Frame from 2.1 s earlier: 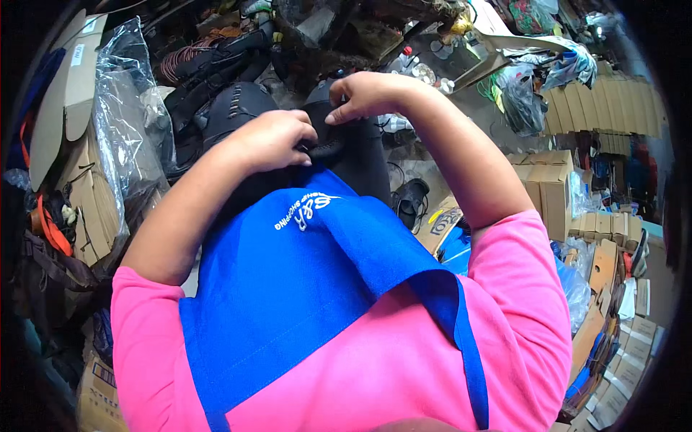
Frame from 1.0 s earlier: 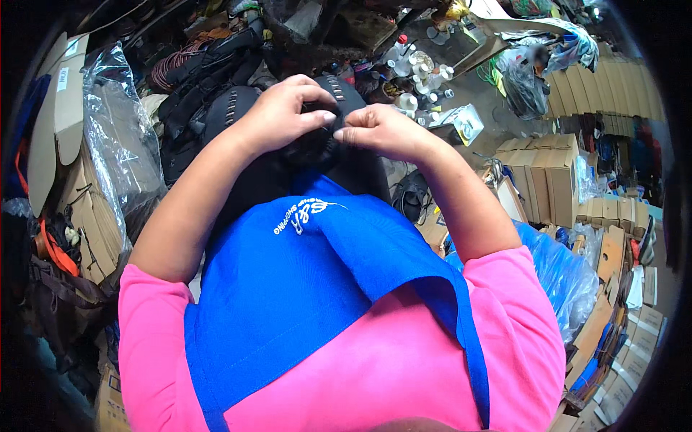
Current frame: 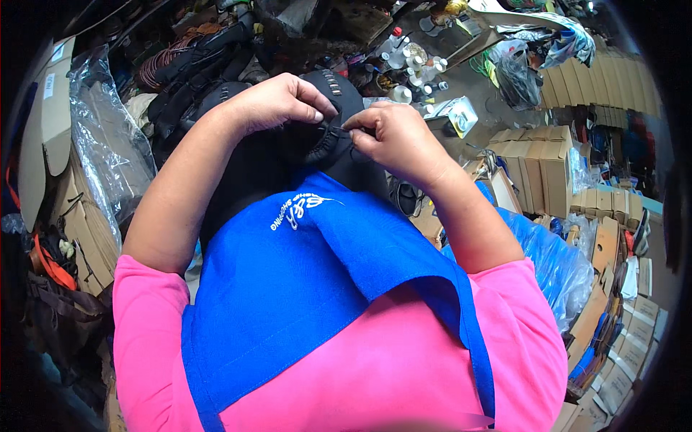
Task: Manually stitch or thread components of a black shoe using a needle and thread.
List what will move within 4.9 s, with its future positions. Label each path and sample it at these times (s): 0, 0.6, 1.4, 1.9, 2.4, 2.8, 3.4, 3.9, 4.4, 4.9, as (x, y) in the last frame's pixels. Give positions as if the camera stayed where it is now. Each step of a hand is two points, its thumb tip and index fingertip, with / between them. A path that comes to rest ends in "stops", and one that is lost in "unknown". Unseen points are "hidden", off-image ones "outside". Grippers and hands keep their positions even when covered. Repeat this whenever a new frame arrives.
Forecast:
sewing needle: (342, 129) (341, 125) (325, 126) (326, 124) (329, 127) (328, 128) (316, 126) (326, 128) hidden hidden
sewing needle: hidden hidden hidden (311, 121) (317, 124) (321, 124) (340, 127) (336, 128) (352, 126) (348, 124)
black thread: (355, 153) (352, 155) (349, 156) (284, 110) (306, 129) hidden hidden hidden (337, 131) (338, 127)
left hand: (318, 122)/(332, 115) (329, 121)/(339, 116) (300, 123)/(303, 99) (277, 142)/(301, 122) (298, 130)/(310, 119) (304, 131)/(313, 121) (300, 137)/(310, 123) (315, 128)/(316, 118) (313, 130)/(316, 123) (311, 133)/(314, 125)
right hand: (357, 136)/(351, 128) (358, 134)/(350, 124) (350, 141)/(346, 130) (354, 157)/(340, 134) (359, 136)/(341, 127) (360, 138)/(340, 128) (349, 138)/(337, 124) (339, 133)/(344, 130) (355, 143)/(358, 143) (362, 129)/(358, 119)

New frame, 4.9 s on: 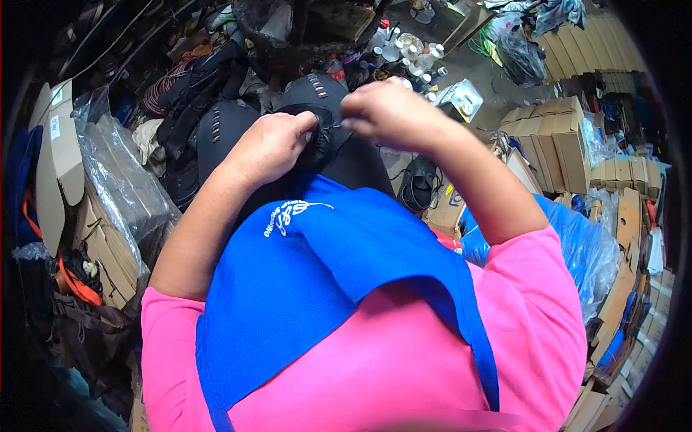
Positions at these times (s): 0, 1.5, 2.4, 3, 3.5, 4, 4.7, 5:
black shoe: (314, 138) (300, 133) (310, 140) (312, 146) (309, 144) (300, 133) stops
black thread: (331, 127) (331, 119) (308, 129) hidden hidden (266, 135) (203, 137) (195, 148)
left hand: (304, 137)/(306, 128) (82, 201)/(77, 194) (314, 125)/(316, 121) (307, 141)/(326, 124) (313, 125)/(313, 110) (223, 166)/(216, 167) (177, 99)/(190, 110) (297, 168)/(302, 153)
right hand: (353, 126)/(349, 116) (471, 115)/(472, 110) (338, 120)/(330, 115) (354, 134)/(342, 129) (343, 133)/(338, 125) (478, 72)/(466, 79) (450, 106)/(434, 106) (324, 118)/(332, 108)

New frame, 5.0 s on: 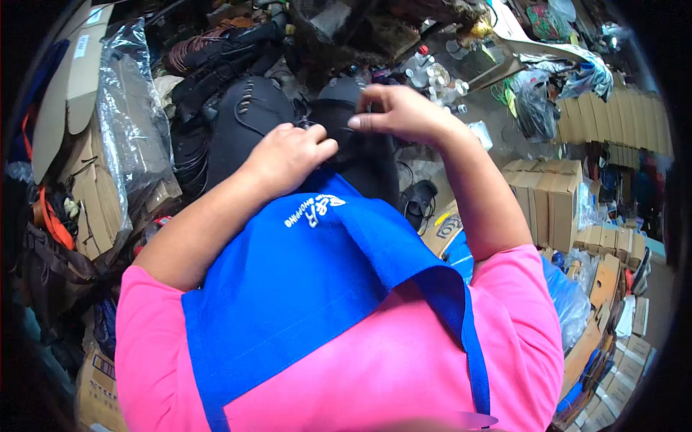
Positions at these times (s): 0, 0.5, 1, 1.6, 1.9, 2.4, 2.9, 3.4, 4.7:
black shoe: (330, 127) (336, 134) (329, 134) (333, 142) (334, 142) (338, 141) (333, 138) (335, 132) (341, 138)
sewing needle: hidden hidden (424, 132) (366, 136) (360, 134) (365, 132) (343, 132) (346, 131) (350, 134)
black thread: (244, 117) (244, 117) (379, 136) (361, 135) (358, 127) (388, 135) (372, 137) (329, 118) hidden
left hand: (315, 163)/(324, 150) (330, 176)/(324, 156) (321, 120)/(323, 113) (345, 127)/(356, 124) (346, 127)/(357, 125) (343, 133)/(359, 127) (341, 126)/(344, 118) (297, 117)/(335, 101) (324, 133)/(341, 127)
right hand: (357, 123)/(364, 115) (363, 120)/(385, 119) (428, 149)/(437, 159) (379, 143)/(374, 135) (373, 148)/(371, 140) (377, 138)/(368, 132) (375, 143)/(369, 131) (376, 156)/(364, 139) (376, 148)/(360, 138)

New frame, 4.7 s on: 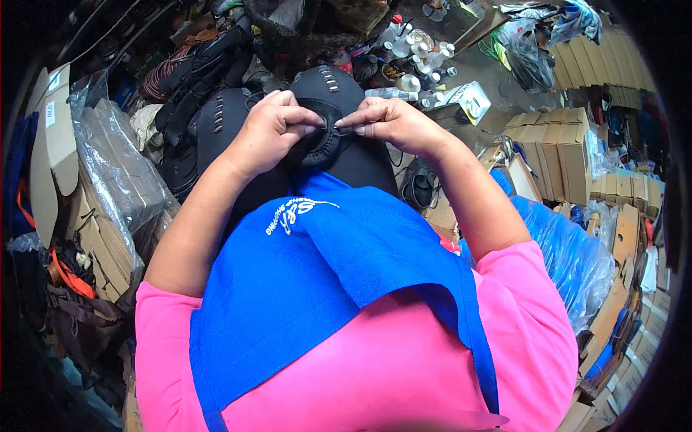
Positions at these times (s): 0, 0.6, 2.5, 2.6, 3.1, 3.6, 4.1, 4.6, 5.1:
sewing needle: (329, 126) (317, 126) (281, 139) (212, 149) (248, 138) (288, 128) (328, 120) (326, 126) hidden
sewing needle: (323, 126) (332, 127) (351, 122) (389, 109) (342, 127) (341, 121) (341, 117) (334, 127) hidden
black thread: hidden hidden (315, 129) (294, 128) (300, 129) (291, 125) (333, 123) (275, 119) (218, 119)
left hand: (303, 132)/(317, 122) (321, 133)/(323, 124) (254, 148)/(264, 139) (198, 156)/(201, 149) (231, 163)/(224, 158) (210, 136)/(212, 112) (320, 122)/(322, 118) (318, 133)/(329, 123) (322, 121)/(321, 101)
right hand: (359, 134)/(340, 128) (338, 129)/(336, 123) (375, 122)/(370, 119) (401, 114)/(401, 113) (358, 123)/(353, 127) (422, 144)/(403, 131) (349, 118)/(342, 113) (361, 135)/(343, 128) (345, 136)/(348, 131)

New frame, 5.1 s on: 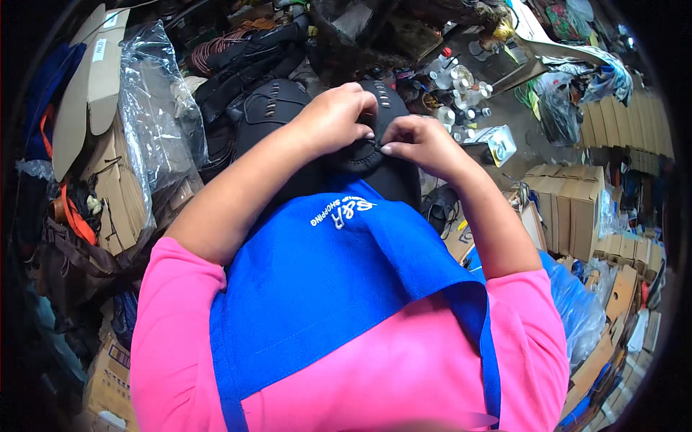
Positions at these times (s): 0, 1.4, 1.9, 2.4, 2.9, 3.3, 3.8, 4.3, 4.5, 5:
black shoe: (357, 153) (364, 136) (355, 141) stops
sewing needle: hidden hidden (392, 127) (384, 134) (381, 131) (384, 134) (368, 133) stops
black thread: (270, 104) (259, 131) (384, 129) (385, 118) (385, 114) (403, 146) (388, 115) stops
left hand: (365, 131)/(369, 112) (331, 160)/(345, 151) (362, 121)/(365, 115) (365, 125)/(375, 122) (364, 129)/(375, 125) (365, 133)/(378, 127) (321, 122)/(341, 109) (339, 140)/(349, 132) (333, 150)/(342, 143) (340, 137)/(354, 131)
right hand: (385, 150)/(387, 146) (385, 148)/(397, 145) (410, 147)/(405, 136) (403, 143)/(392, 133) (400, 145)/(395, 134) (397, 140)/(387, 134) (394, 151)/(386, 135) (396, 144)/(382, 136) (396, 154)/(383, 143) (398, 143)/(383, 134)

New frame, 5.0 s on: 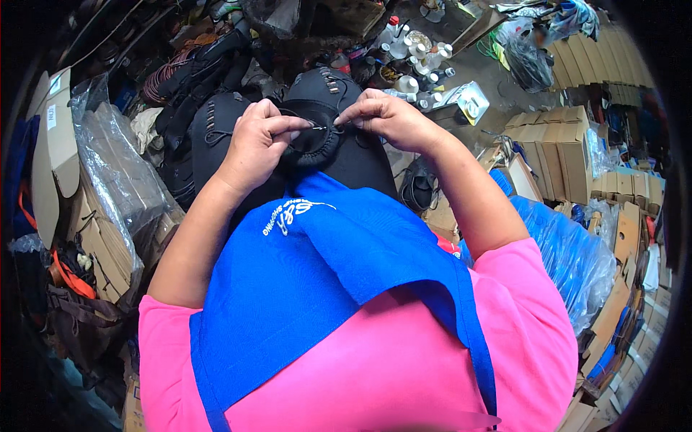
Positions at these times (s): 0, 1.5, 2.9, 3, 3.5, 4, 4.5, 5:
black shoe: (310, 135) (305, 132) (280, 135) (291, 134) (305, 128) (298, 134) stops
sewing needle: (322, 127) (306, 128) hidden hidden hidden hidden hidden hidden
sewing needle: (314, 126) (340, 116) hidden hidden hidden hidden hidden (380, 128)
black thread: (339, 103) (337, 102) (317, 103) (333, 94) (328, 85) (290, 133) (303, 128) (333, 125)
left hand: (293, 136)/(305, 126) (294, 138)/(288, 134) (248, 155)/(251, 147) (270, 142)/(273, 133) (294, 153)/(303, 143) (232, 166)/(231, 165) (177, 154)/(184, 138) (235, 135)/(238, 116)
right hand: (355, 127)/(337, 122) (355, 116)/(351, 112) (411, 84)/(407, 83) (454, 37)/(435, 36) (316, 129)/(332, 125) (325, 91)/(320, 98) (413, 123)/(410, 116) (395, 134)/(382, 126)

